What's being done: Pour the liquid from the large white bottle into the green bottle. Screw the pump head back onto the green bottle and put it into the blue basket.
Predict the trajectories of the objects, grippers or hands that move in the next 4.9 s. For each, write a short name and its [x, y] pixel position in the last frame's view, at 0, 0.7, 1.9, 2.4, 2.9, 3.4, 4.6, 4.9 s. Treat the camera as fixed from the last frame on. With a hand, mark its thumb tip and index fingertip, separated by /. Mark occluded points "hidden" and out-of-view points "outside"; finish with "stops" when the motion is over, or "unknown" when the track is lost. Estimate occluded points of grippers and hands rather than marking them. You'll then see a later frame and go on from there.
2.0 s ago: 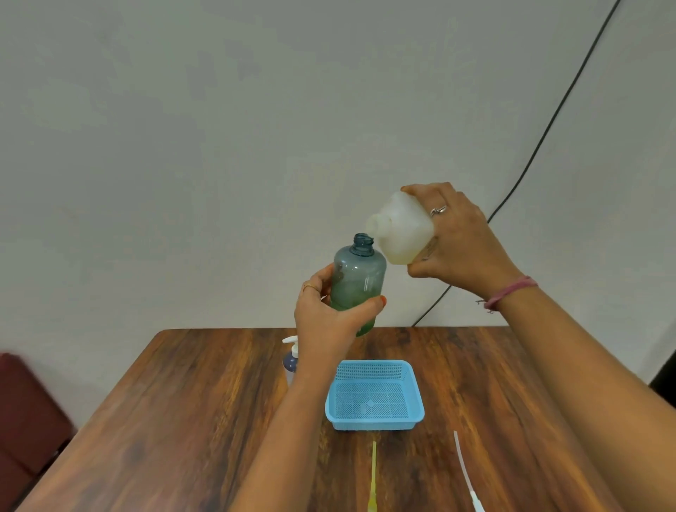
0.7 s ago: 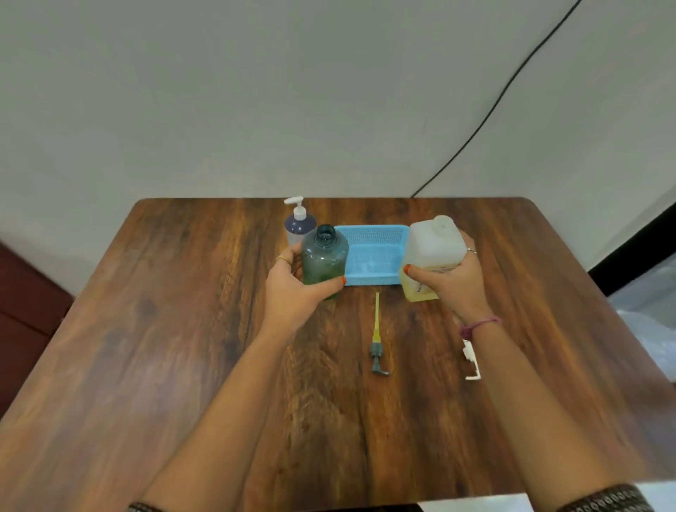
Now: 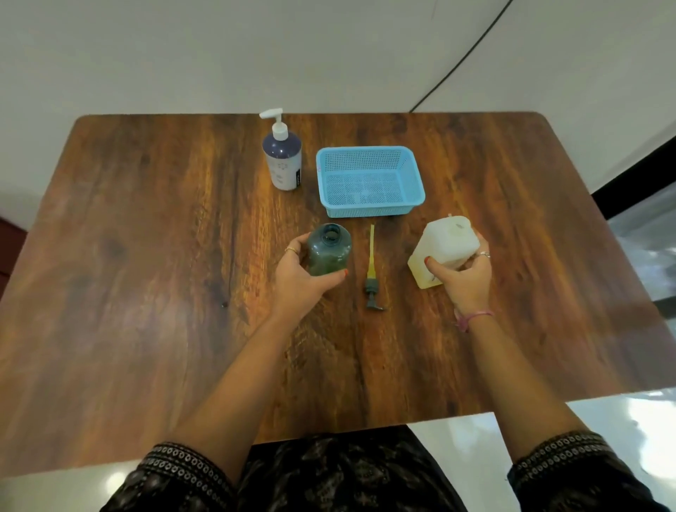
green translucent bottle: [328, 249] [333, 254] [321, 213] [353, 115] [397, 18] outside outside outside
large white square bottle: [443, 250] [440, 252] [456, 245] stops
grey pump head with yellow tube: [372, 280] [372, 280] [400, 219] outside outside outside outside outside
left hand: [344, 275]/[318, 242] [349, 276]/[323, 244] [339, 241]/[308, 205] [378, 141]/[337, 96] [428, 48]/outside outside outside outside
right hand: [426, 259]/[464, 229] [413, 275]/[464, 258] [389, 229]/[386, 206] outside outside outside outside outside

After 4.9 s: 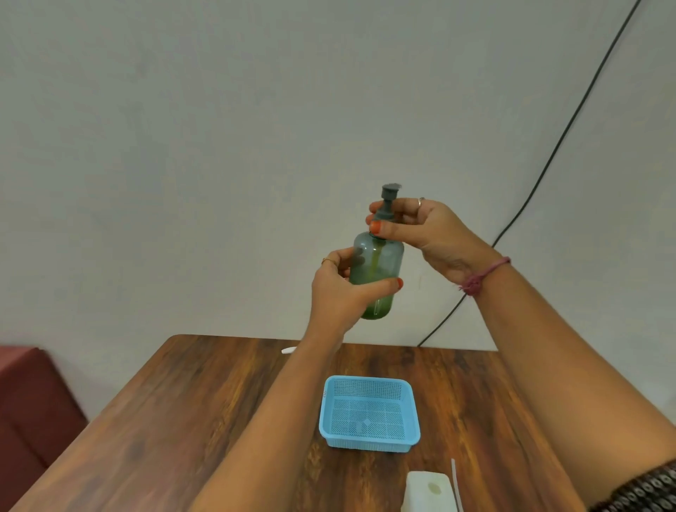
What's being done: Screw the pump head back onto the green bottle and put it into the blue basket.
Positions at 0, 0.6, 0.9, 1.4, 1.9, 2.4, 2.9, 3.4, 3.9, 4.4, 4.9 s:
green translucent bottle: [376, 270] [372, 278] [369, 281] [364, 284] [364, 297] [361, 299] [360, 313] [357, 337] [355, 367] [352, 401] [351, 405]
grey pump head with yellow tube: [386, 212] [379, 224] [376, 227] [366, 231] [369, 247] [362, 251] [360, 266] [360, 302] [355, 339] [351, 376] [352, 381]
left hand: [399, 280]/[360, 247] [394, 288]/[354, 255] [389, 290]/[352, 258] [387, 293]/[347, 262] [377, 316]/[356, 284] [380, 311]/[344, 283] [372, 328]/[351, 297] [358, 362]/[345, 325] [347, 402]/[334, 369] [319, 457]/[316, 440] [323, 456]/[321, 441]
right hand: [374, 228]/[372, 209] [375, 240]/[368, 216] [377, 242]/[364, 219] [345, 246]/[358, 231] [368, 246]/[353, 241] [352, 247]/[349, 243] [360, 261]/[348, 252] [344, 350]/[352, 316] [342, 376]/[352, 353] [343, 409]/[352, 384] [342, 415]/[350, 387]

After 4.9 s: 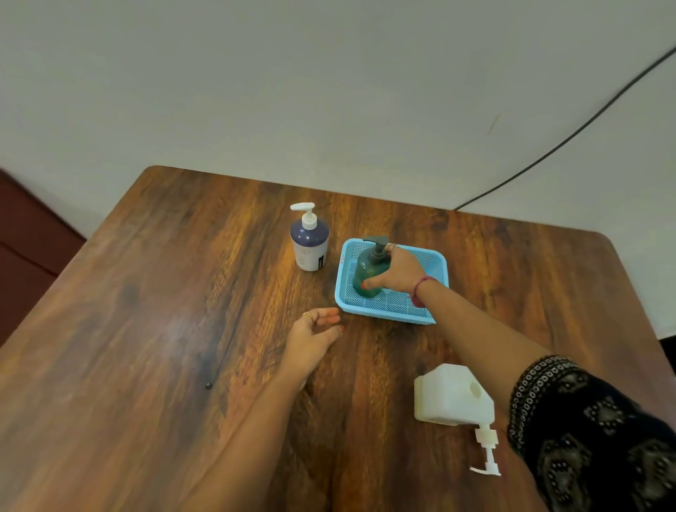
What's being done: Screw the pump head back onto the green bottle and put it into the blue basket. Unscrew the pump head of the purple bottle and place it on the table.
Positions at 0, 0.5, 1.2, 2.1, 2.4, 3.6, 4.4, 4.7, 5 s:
purple bottle with floral label: [309, 245] [309, 245] [313, 247] [346, 239] [381, 237] [384, 232] [393, 222] [396, 219] [400, 216]
white pump head with thin tube: [308, 219] [308, 219] [297, 213] [349, 158] [416, 134] [482, 102] [513, 79] [509, 69] [490, 84]
left hand: [340, 329]/[337, 313] [321, 316]/[307, 295] [322, 258]/[296, 227] [378, 271]/[322, 206] [414, 282]/[357, 199] [435, 291]/[365, 194] [440, 266]/[374, 178] [447, 264]/[377, 174] [444, 260]/[373, 173]
right hand: [364, 287]/[374, 255] [399, 272]/[405, 232] [353, 225]/[357, 192] [359, 158]/[368, 146] [427, 128]/[394, 114] [432, 119]/[429, 95] [424, 97]/[485, 61] [433, 102]/[492, 41] [464, 90]/[529, 15]

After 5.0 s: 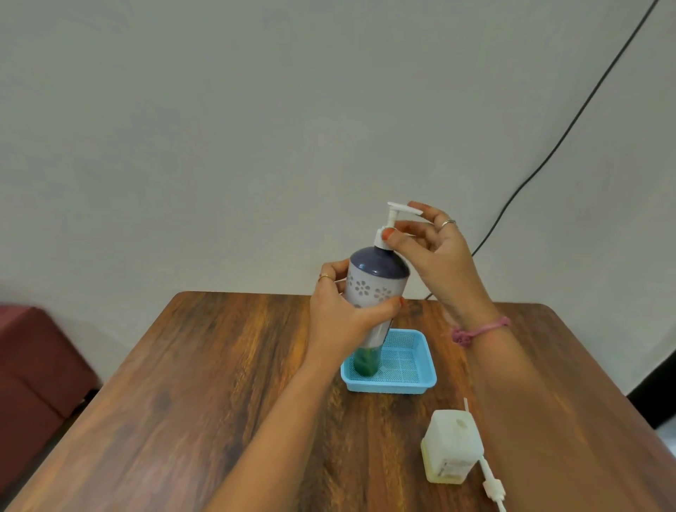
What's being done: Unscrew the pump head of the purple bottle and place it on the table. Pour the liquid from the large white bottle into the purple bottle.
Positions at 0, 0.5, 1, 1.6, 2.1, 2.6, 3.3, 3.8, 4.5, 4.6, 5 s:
purple bottle with floral label: [375, 291] [377, 296] [375, 304] [353, 311] [352, 319] [329, 319] [318, 370] [321, 378] [325, 368] [331, 363] [346, 355]
white pump head with thin tube: [386, 234] [393, 240] [404, 235] [442, 210] [448, 206] [452, 278] [380, 479] [381, 482] [387, 466] stops
left hand: [398, 305]/[356, 268] [400, 312]/[360, 274] [400, 322]/[361, 282] [378, 332]/[341, 288] [377, 340]/[339, 296] [349, 334]/[309, 296] [340, 383]/[306, 349] [343, 391]/[308, 353] [345, 380]/[312, 346] [353, 376]/[319, 340] [368, 368]/[333, 331]
right hand: [385, 233]/[403, 207] [387, 240]/[409, 208] [399, 227]/[428, 197] [444, 194]/[473, 172] [451, 191]/[479, 169] [462, 276]/[486, 266] [391, 480]/[393, 469] [389, 485]/[394, 476] unknown

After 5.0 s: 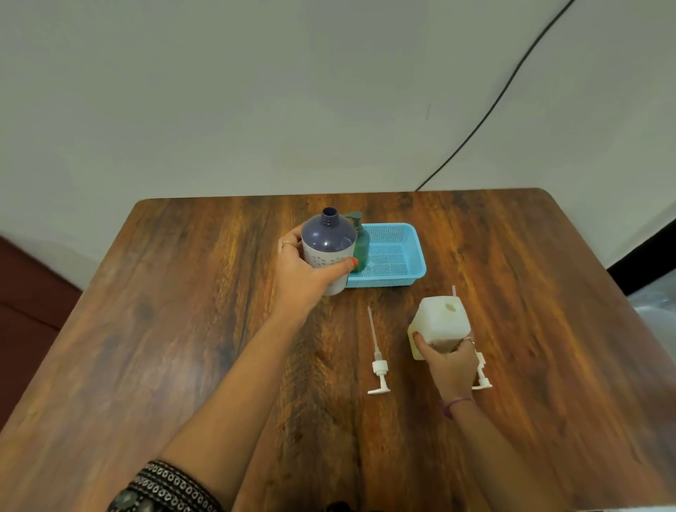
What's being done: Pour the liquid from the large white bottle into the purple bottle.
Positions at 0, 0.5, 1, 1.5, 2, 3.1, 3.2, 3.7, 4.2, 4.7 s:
large white square bottle: [438, 326] [442, 194] outside outside outside outside outside outside outside outside
purple bottle with floral label: [328, 250] [339, 191] [346, 68] [337, 27] [342, 20] [360, 27] [363, 28] [373, 36] stops
left hand: [354, 262]/[312, 226] [373, 200]/[312, 164] [397, 73]/[311, 19] [392, 28]/outside [406, 18]/outside [422, 26]/outside [425, 28]/outside [430, 39]/outside stops
right hand: [416, 336]/[447, 327] [412, 214]/[447, 187] [418, 40]/outside outside outside outside outside outside outside outside

